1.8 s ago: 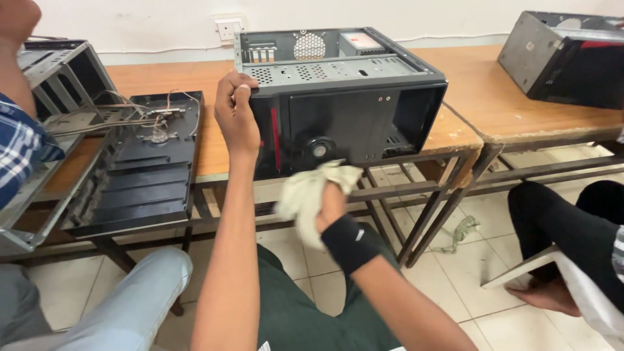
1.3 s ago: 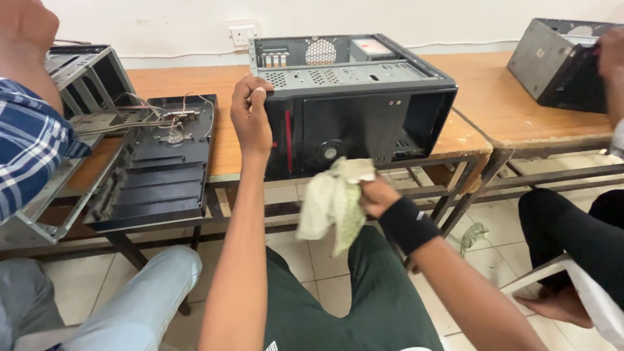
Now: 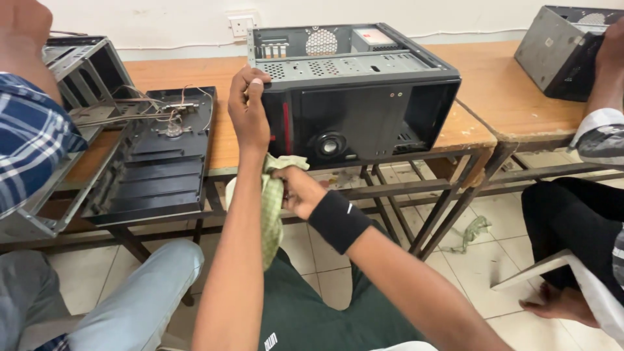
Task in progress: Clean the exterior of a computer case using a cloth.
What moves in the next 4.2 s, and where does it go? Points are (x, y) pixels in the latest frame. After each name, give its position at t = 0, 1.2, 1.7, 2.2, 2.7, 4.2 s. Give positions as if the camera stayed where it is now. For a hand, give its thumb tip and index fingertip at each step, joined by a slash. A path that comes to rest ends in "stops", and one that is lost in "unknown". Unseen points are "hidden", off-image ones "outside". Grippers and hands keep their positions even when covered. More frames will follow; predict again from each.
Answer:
light green checked cloth: (273, 195) (320, 172) (294, 107) (395, 88) (407, 81) (387, 209)
left hand: (257, 80)/(266, 83) (243, 81)/(273, 86) (230, 78)/(268, 69) (261, 68)/(272, 78) (264, 73)/(270, 76) (257, 74)/(267, 78)
right hand: (278, 171)/(270, 173) (317, 190)/(291, 180) (284, 130)/(273, 99) (408, 85)/(412, 66) (411, 91)/(416, 69) (409, 199)/(395, 183)

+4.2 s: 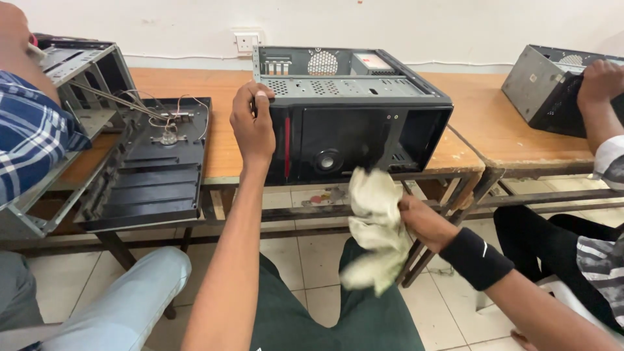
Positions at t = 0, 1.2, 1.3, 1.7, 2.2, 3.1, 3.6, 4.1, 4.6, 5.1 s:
light green checked cloth: (376, 226) (329, 138) (331, 167) (328, 117) (317, 115) (320, 135) (369, 111) (298, 155) (382, 147) (292, 171)
left hand: (260, 91)/(269, 95) (267, 90)/(272, 95) (266, 91)/(272, 96) (269, 95)/(275, 98) (274, 91)/(271, 92) (262, 92)/(268, 88) (254, 86)/(272, 95) stops
right hand: (398, 218)/(385, 201) (319, 174)/(304, 147) (321, 200)/(307, 177) (316, 135)/(302, 105) (317, 120)/(312, 86) (341, 94)/(344, 93) (420, 48)/(418, 45) (281, 146)/(273, 107) (394, 122)/(416, 86) (281, 162)/(274, 134)

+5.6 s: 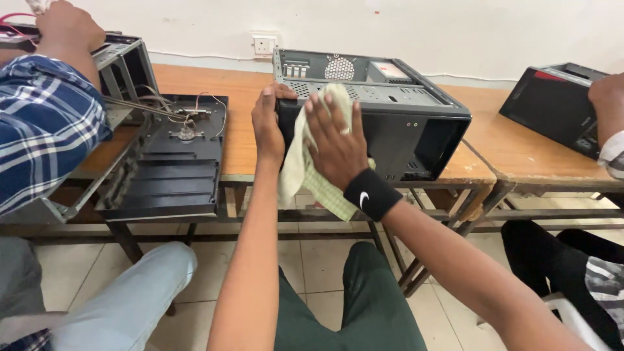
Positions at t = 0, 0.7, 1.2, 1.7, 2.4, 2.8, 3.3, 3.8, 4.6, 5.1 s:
light green checked cloth: (317, 156) (307, 151) (392, 153) (445, 151) (470, 141) (353, 141) (420, 132) (418, 137) (338, 198) (347, 200)
black open computer case with red stripe: (364, 119) (368, 117) (373, 122) (379, 123) (378, 126) (381, 118) (375, 118) (379, 118) (377, 116) (376, 121)
left hand: (264, 89)/(290, 100) (270, 89)/(287, 82) (278, 89)/(296, 98) (280, 90)/(298, 100) (314, 98)/(305, 106) (328, 91)/(325, 88) (325, 89)/(326, 94) (325, 91)/(327, 97) (321, 87)/(320, 92) (321, 91)/(320, 96)
right hand: (310, 135)/(312, 100) (291, 119)/(287, 79) (399, 112)/(403, 90) (459, 144)/(498, 113) (489, 106)/(502, 87) (340, 100)/(333, 91) (415, 100)/(401, 89) (407, 130)/(419, 95) (327, 210)/(304, 188) (321, 200)/(314, 192)

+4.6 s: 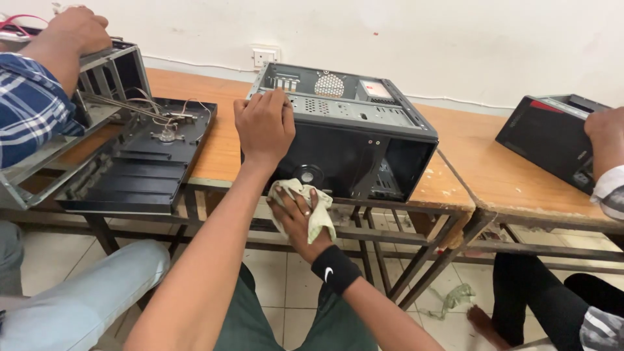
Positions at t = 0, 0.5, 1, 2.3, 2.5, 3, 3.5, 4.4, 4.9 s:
light green checked cloth: (304, 210) (309, 211) (324, 203) (368, 203) (367, 218) (374, 213) (366, 215) (407, 173) (415, 194)
right hand: (293, 220)/(271, 196) (284, 209)/(277, 200) (317, 199)/(298, 185) (374, 201)/(376, 189) (375, 195)/(375, 185) (367, 174)/(370, 169) (372, 184)/(371, 176) (414, 166)/(416, 157) (400, 191)/(409, 177)

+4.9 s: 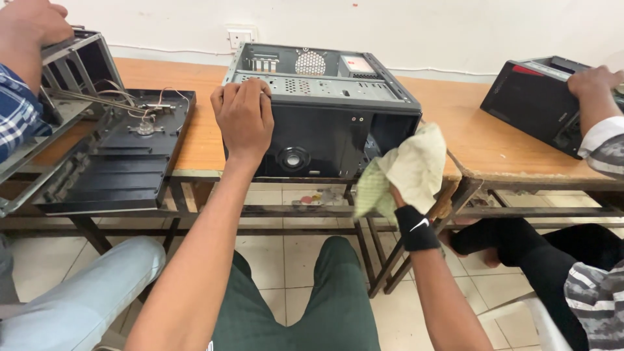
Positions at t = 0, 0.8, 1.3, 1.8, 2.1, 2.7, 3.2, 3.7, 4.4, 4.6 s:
light green checked cloth: (405, 171) (386, 114) (347, 122) (366, 128) (371, 126) (284, 102) (337, 127) (311, 122) (304, 107) (367, 103)
black open computer case with red stripe: (320, 113) (324, 115) (315, 117) (299, 130) (306, 124) (320, 118) (316, 115) (339, 118) (318, 112) (319, 113)
left hand: (261, 89)/(265, 95) (277, 97)/(274, 94) (237, 85)/(238, 78) (343, 111)/(335, 101) (341, 110)/(335, 100) (278, 79)/(277, 79) (358, 107)/(333, 90) (328, 91)/(309, 91) (330, 99)/(309, 79) (393, 110)/(372, 90)
right hand: (390, 170)/(398, 154) (400, 90)/(406, 94) (371, 106)/(381, 106) (366, 79)/(354, 67) (396, 92)/(383, 96) (373, 90)/(370, 101) (361, 112)/(371, 97) (369, 118)/(376, 99) (391, 104)/(394, 99) (399, 108)/(397, 97)

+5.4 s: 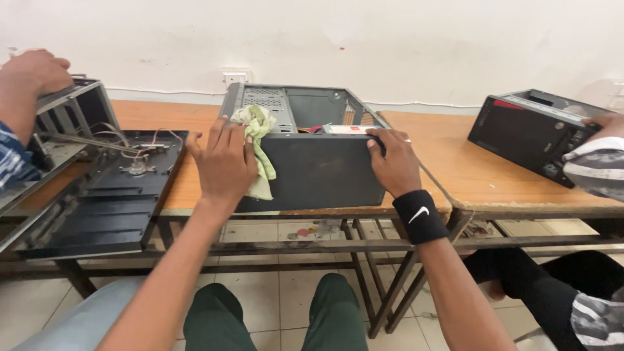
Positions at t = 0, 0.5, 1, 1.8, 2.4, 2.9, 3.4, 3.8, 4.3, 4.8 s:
light green checked cloth: (253, 144) (326, 146) (238, 159) (333, 149) (304, 141) (302, 136) (295, 146) (307, 137) (304, 138) (300, 146)
left hand: (248, 140)/(243, 130) (332, 147)/(332, 127) (235, 119)/(247, 120) (280, 131)/(269, 116) (292, 136)/(280, 136) (291, 131)/(281, 130) (283, 145)/(271, 143) (296, 134)/(283, 132) (293, 134)/(281, 133) (291, 136)/(281, 138)
right hand: (372, 141)/(370, 132) (317, 171)/(339, 132) (247, 145)/(248, 128) (335, 138)/(342, 133) (364, 301)/(353, 165) (352, 228)/(338, 131) (403, 243)/(395, 206) (398, 249)/(386, 216) (300, 190)/(280, 143) (278, 139)/(262, 108)

